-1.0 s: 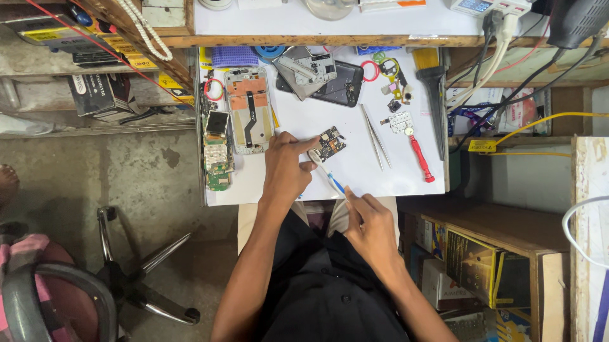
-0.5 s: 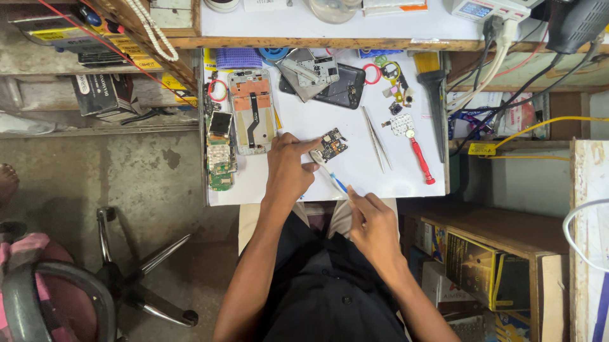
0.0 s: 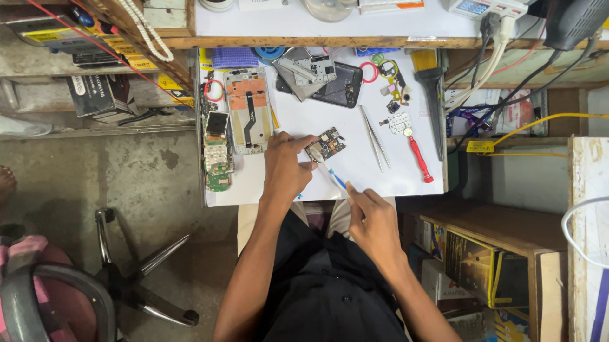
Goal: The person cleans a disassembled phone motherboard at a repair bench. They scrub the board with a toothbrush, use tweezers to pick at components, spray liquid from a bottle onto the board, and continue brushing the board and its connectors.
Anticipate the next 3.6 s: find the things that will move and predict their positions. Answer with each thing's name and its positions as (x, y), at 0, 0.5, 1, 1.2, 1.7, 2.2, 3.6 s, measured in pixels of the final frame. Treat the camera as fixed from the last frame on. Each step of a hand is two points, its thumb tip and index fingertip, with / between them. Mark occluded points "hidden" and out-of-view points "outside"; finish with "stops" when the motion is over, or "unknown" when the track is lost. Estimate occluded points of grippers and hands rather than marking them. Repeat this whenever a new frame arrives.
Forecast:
blue and white toothbrush: (337, 179) (328, 177) (346, 178) (372, 171) (371, 166) (367, 182) (345, 165)
left hand: (312, 166)/(316, 136) (311, 166)/(316, 137) (312, 168)/(311, 135) (321, 166)/(306, 137) (340, 170)/(318, 169) (326, 165)/(329, 146) (324, 158)/(320, 135)
right hand: (353, 201)/(348, 183) (348, 198)/(340, 176) (359, 201)/(356, 183) (380, 195)/(381, 179) (378, 192)/(378, 176) (374, 206)/(375, 189) (351, 188)/(352, 167)

